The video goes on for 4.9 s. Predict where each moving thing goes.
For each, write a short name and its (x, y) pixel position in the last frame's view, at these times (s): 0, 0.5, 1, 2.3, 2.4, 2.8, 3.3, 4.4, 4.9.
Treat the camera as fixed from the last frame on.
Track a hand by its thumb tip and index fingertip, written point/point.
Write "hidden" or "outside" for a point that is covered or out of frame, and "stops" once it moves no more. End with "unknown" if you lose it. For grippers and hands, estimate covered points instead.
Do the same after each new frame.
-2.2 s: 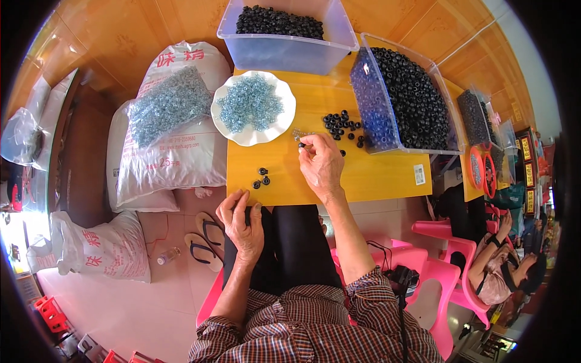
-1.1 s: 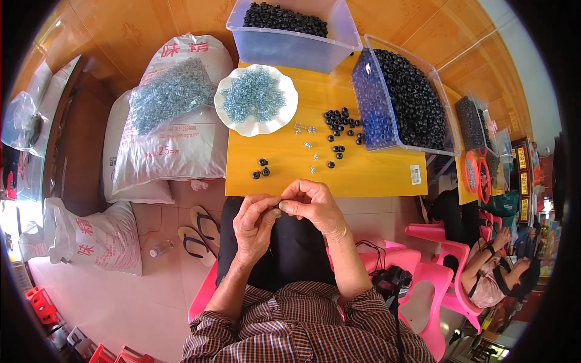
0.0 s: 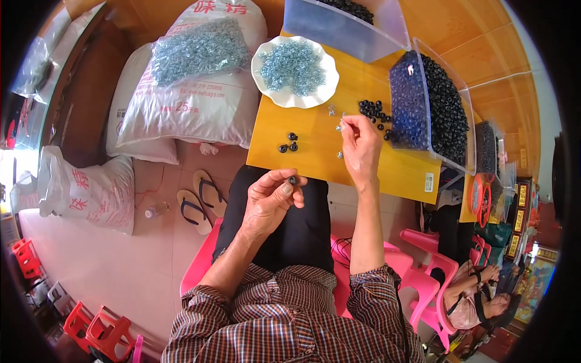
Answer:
black plastic bead shell: (293, 181) (302, 196) (306, 208) (314, 211) stops
small clear plastic insert: (342, 122) (330, 194) (320, 241) (308, 235) (306, 236) (307, 241) (304, 243) hidden hidden
left hand: (287, 186)/(292, 171) (294, 202)/(300, 182) (303, 217)/(303, 199) (314, 222)/(315, 206) (312, 221)/(314, 206) (311, 220)/(315, 207) (302, 211)/(315, 208) (311, 218)/(319, 207) (310, 217)/(319, 207)
right hand: (346, 125)/(346, 122) (336, 184)/(340, 178) (328, 219)/(332, 211) (325, 218)/(328, 209) (325, 219)/(328, 210) (325, 223)/(326, 213) (320, 224)/(322, 218) (323, 220)/(323, 218) (322, 217)/(322, 217)

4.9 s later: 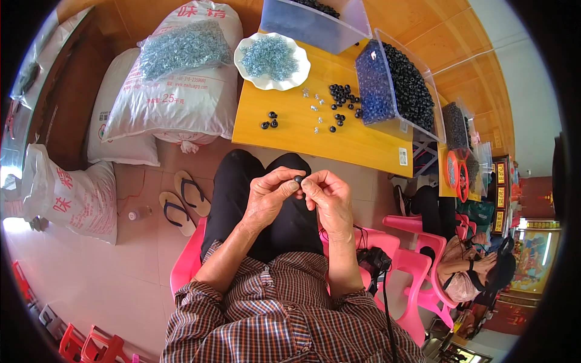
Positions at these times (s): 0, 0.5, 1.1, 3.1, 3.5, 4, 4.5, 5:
black plastic bead shell: (299, 180) (296, 179) (301, 179) (292, 163) (294, 162) (293, 164) (294, 167) (297, 172)
black plastic bead cap: hidden hidden hidden (335, 107) (335, 107) (342, 108) (345, 129) (349, 139)
left hand: (296, 184)/(303, 174) (294, 185)/(299, 173) (294, 184)/(302, 173) (288, 166)/(292, 161) (290, 165)/(294, 160) (289, 166)/(294, 162) (291, 169)/(295, 164) (294, 174)/(299, 168)
right hand: (307, 181)/(307, 183) (304, 179)/(304, 183) (311, 181)/(308, 185) (338, 113)/(340, 110) (336, 113)/(339, 109) (341, 114)/(345, 110) (346, 136)/(349, 134) (348, 143)/(351, 137)

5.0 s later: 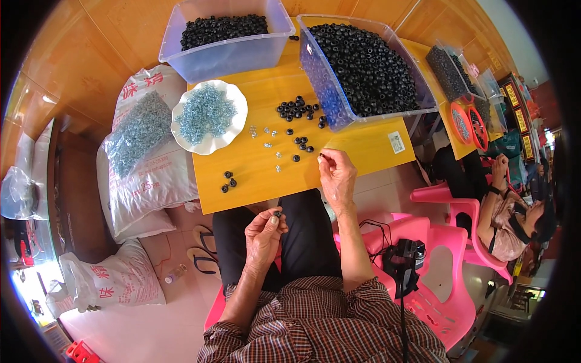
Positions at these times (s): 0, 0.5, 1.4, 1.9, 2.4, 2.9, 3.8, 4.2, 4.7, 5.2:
black plastic bead shell: (277, 214) (278, 218) (279, 229) (282, 229) (283, 228) (283, 230) (286, 231) (285, 230) (289, 234) (287, 238)
black plastic bead cap: (321, 156) (307, 188) (295, 226) (295, 229) (290, 229) (287, 232) (289, 232) (288, 232) (292, 235) (289, 240)
left hand: (274, 218)/(278, 210) (272, 221)/(280, 211) (271, 233)/(280, 222) (276, 234)/(283, 223) (277, 233)/(283, 223) (278, 234)/(284, 224) (284, 236)/(287, 225) (283, 234)/(287, 224) (285, 238)/(291, 230) (284, 242)/(289, 232)
right hand: (323, 159)/(324, 151) (312, 190)/(309, 181) (300, 228)/(296, 220) (300, 231)/(298, 221) (297, 233)/(295, 223) (294, 235)/(294, 228) (295, 236)/(296, 229) (295, 235)/(293, 230) (299, 236)/(298, 230) (296, 239)/(297, 238)

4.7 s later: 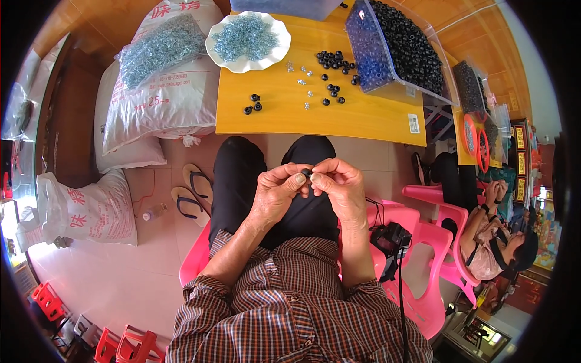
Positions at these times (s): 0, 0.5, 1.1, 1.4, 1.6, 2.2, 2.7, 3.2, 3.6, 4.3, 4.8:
small bunch of black beads: (253, 104) (253, 104) (253, 104) (253, 104) (253, 104) (252, 110) (261, 69) (272, 28) outside hidden hidden
left hand: (300, 177)/(308, 169) (299, 180)/(307, 170) (300, 177)/(309, 171) (299, 173)/(310, 166) (299, 173)/(309, 167) (262, 149)/(267, 147) (246, 144)/(256, 138) (263, 147)/(271, 150) outside (228, 123)/(237, 119) (237, 162)/(238, 153)
right hand: (316, 177)/(316, 171) (315, 177)/(316, 176) (313, 176)/(315, 177) (318, 172)/(317, 172) (315, 171)/(316, 172) (251, 115)/(254, 97) (249, 151)/(247, 143) (273, 175)/(272, 170) (325, 170)/(327, 166) (310, 192)/(311, 190) (350, 220)/(353, 215)

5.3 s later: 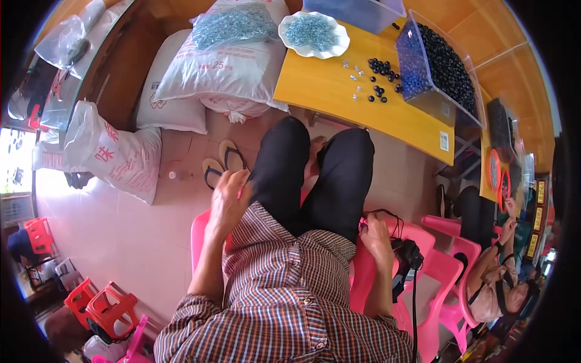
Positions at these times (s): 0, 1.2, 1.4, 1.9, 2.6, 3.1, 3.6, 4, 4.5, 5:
clear plastic bin full of black beads: (439, 70) (439, 70) (439, 70) (439, 70) (439, 70) (439, 70) (443, 62) (439, 59) stops
pink plastic armchair: (200, 236) (205, 216) (208, 219) (214, 210) (224, 174) stops
left hand: (249, 184)/(245, 173) (227, 198)/(217, 199) (230, 194)/(220, 193) (233, 158)/(226, 161) (300, 94)/(297, 95) (410, 100)/(393, 89) (427, 89)/(404, 83) (431, 90)/(406, 85) (423, 88)/(409, 85) (401, 43)/(400, 44)
right hand: (368, 227)/(369, 220) (355, 229)/(363, 223) (357, 226)/(366, 220) (361, 170)/(364, 163) (438, 87)/(441, 81) (456, 91)/(464, 88) (459, 92)/(464, 87) (459, 95)/(462, 91) stops

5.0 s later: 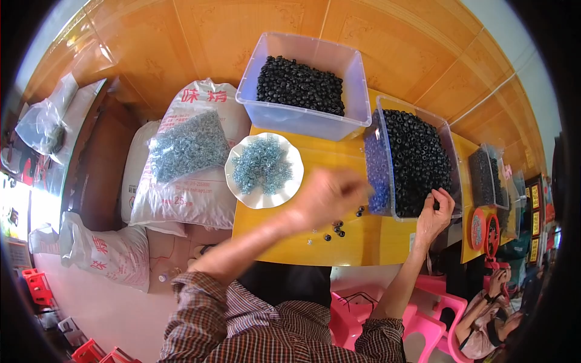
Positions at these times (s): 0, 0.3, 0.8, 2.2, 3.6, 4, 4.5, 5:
left hand: (362, 187)/(361, 183) (291, 81)/(289, 77) (283, 85)/(289, 85) (284, 87)/(286, 89) (292, 236)/(299, 231) (306, 255)/(310, 251) (312, 263)/(314, 260) (312, 258)/(315, 258)
right hand: (433, 197)/(436, 192) (433, 197)/(436, 192) (435, 199)/(437, 196) (435, 202)/(436, 197) (419, 216)/(422, 210) (325, 262)/(326, 255) (320, 268)/(321, 260) (321, 264)/(323, 259)

